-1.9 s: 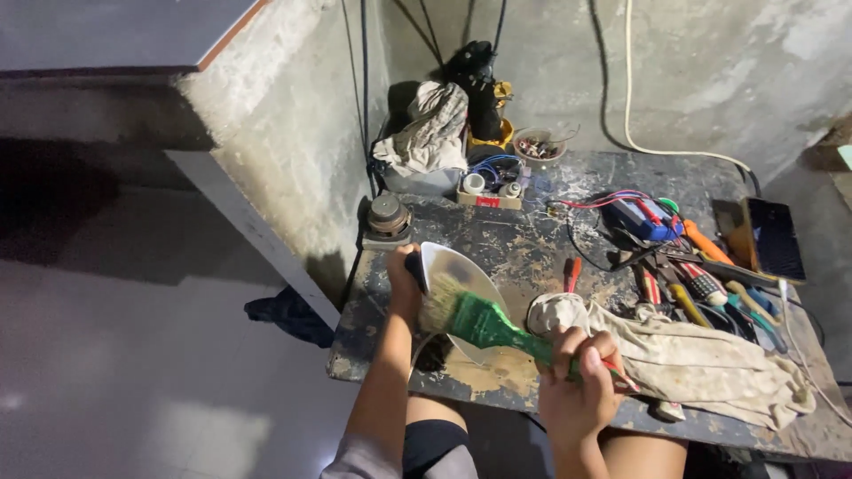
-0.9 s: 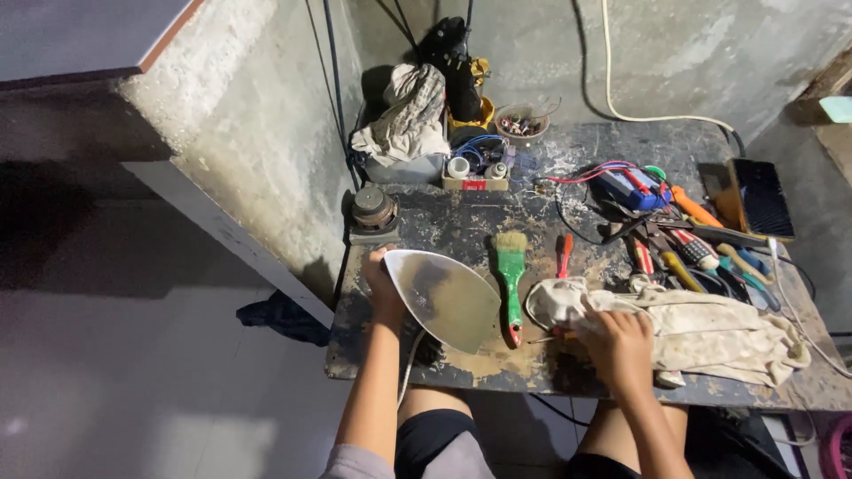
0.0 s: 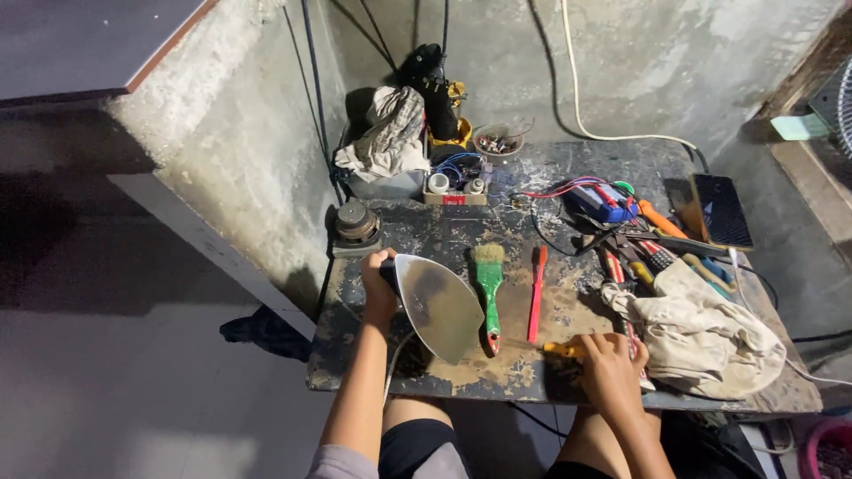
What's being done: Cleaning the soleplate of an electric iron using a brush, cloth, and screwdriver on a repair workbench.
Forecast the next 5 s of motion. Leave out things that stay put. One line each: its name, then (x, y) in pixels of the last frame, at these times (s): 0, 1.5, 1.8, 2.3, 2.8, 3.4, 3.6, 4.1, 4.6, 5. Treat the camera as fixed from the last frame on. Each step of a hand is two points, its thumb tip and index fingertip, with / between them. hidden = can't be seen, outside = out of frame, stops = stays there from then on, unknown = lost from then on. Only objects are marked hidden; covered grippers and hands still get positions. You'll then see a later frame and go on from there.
yellow-handled screwdriver: (556, 349) (442, 335) (442, 330) (446, 327) (439, 324) (435, 334) (434, 324) (433, 331) (441, 337) (443, 341)
left hand: (387, 257)/(396, 268) (399, 242)/(410, 253) (405, 242)/(414, 256) (409, 243)/(417, 257) (412, 244)/(419, 259) (407, 240)/(417, 252) (409, 241)/(414, 255) (414, 248)/(422, 251) (428, 248)/(434, 262) (424, 247)/(429, 261)
right hand: (586, 371)/(579, 343) (463, 365)/(460, 342) (468, 363)/(464, 340) (470, 357)/(464, 334) (468, 359)/(463, 335) (463, 367)/(460, 342) (461, 358)/(458, 335) (465, 363)/(457, 338) (470, 366)/(465, 341) (469, 369)/(465, 345)

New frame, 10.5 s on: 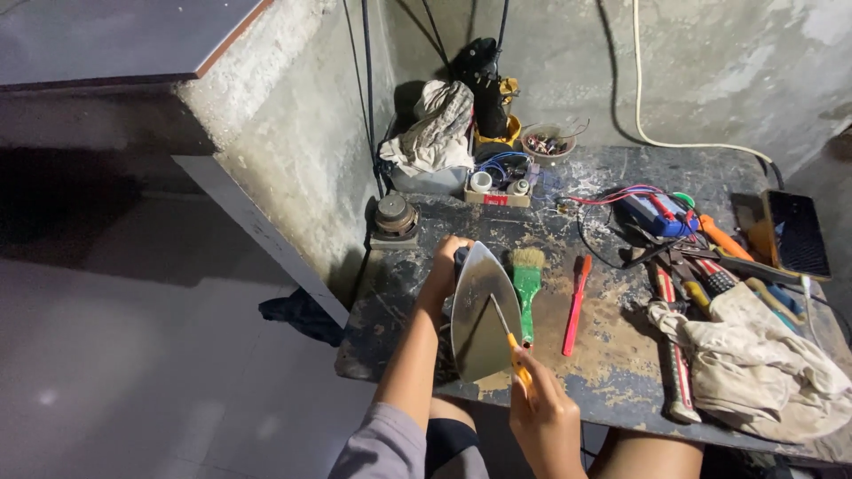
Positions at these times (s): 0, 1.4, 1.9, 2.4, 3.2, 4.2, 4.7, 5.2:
electric iron: (485, 310) (489, 313) (487, 314) (489, 316) (488, 322) (489, 316) (488, 317) (476, 345)
yellow-handled screwdriver: (514, 347) (528, 355) (525, 360) (527, 362) (524, 354) (525, 362) (521, 363) (527, 348)
left hand: (468, 248)/(470, 259) (473, 248)/(482, 259) (472, 251)/(480, 259) (476, 255)/(485, 258) (475, 254)/(484, 259) (476, 252)/(486, 258) (478, 255)/(484, 262) (470, 278)/(476, 296)
right hand: (516, 378)/(518, 352) (529, 387)/(532, 359) (528, 396)/(530, 370) (529, 393)/(531, 368) (526, 385)/(528, 360) (527, 394)/(529, 370) (524, 404)/(528, 380) (500, 362)/(520, 336)

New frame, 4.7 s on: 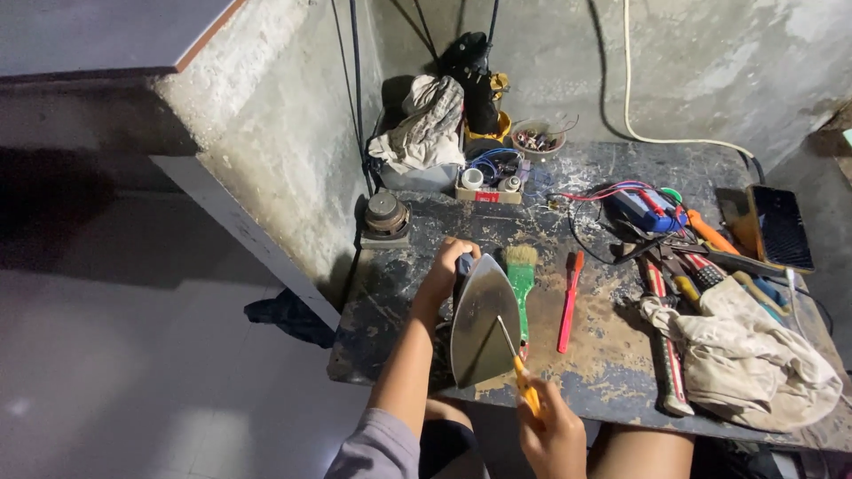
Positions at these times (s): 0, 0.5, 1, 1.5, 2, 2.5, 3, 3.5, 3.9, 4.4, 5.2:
electric iron: (485, 321) (474, 350) (479, 300) (501, 270) (504, 267) (513, 247) (508, 238) (503, 239) (497, 237) (498, 236) (505, 235)
yellow-handled screwdriver: (519, 367) (525, 352) (525, 310) (545, 288) (546, 324) (535, 265) (531, 242) (520, 233) (511, 232) (518, 225) (526, 231)
left hand: (473, 258)/(479, 265) (467, 282)/(473, 300) (481, 242)/(485, 256) (518, 213)/(520, 231) (522, 215)/(516, 247) (542, 169)/(544, 205) (524, 154)/(524, 188) (513, 155)/(515, 190) (501, 157)/(497, 191) (506, 156)/(502, 192) (517, 156)/(514, 188)
right hand: (524, 408)/(527, 384) (499, 366)/(517, 339) (499, 316)/(517, 311) (520, 289)/(536, 289) (545, 323)/(539, 322) (531, 302)/(539, 268) (531, 281)/(534, 246) (522, 276)/(521, 238) (512, 274)/(513, 236) (521, 268)/(519, 231) (529, 269)/(529, 232)

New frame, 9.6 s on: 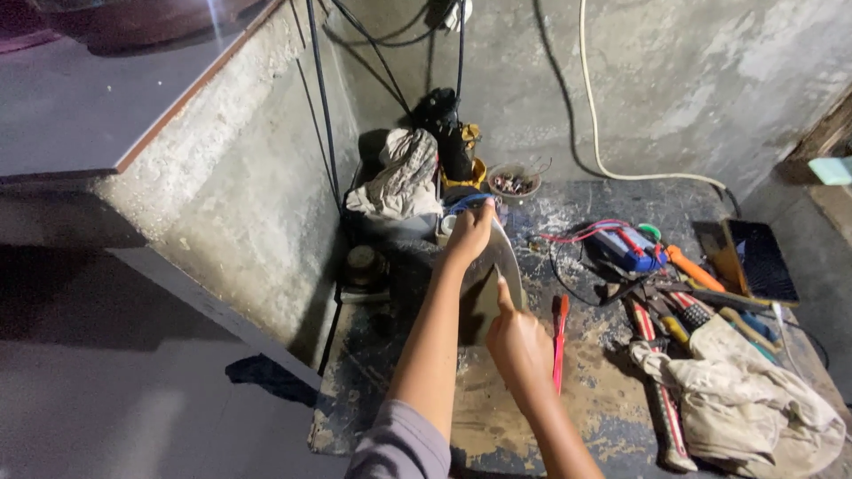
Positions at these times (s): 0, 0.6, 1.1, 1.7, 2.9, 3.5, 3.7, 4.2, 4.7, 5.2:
yellow-handled screwdriver: (499, 277) (500, 268) (503, 263) (504, 264) (494, 282) (498, 265) (492, 268) (488, 278) (485, 261) (499, 289)
left hand: (491, 200)/(493, 232) (493, 202)/(500, 231) (494, 202)/(496, 232) (496, 204)/(501, 233) (491, 203)/(498, 232) (491, 197)/(502, 228) (477, 201)/(489, 223) (478, 200)/(490, 218) (470, 203)/(483, 213) (485, 202)/(489, 214)
right hand: (504, 317)/(503, 277) (507, 313)/(504, 272) (504, 308)/(500, 272) (505, 307)/(503, 271) (497, 324)/(493, 286) (499, 308)/(496, 271) (496, 311)/(493, 272) (490, 319)/(487, 281) (485, 302)/(483, 268) (502, 325)/(497, 293)

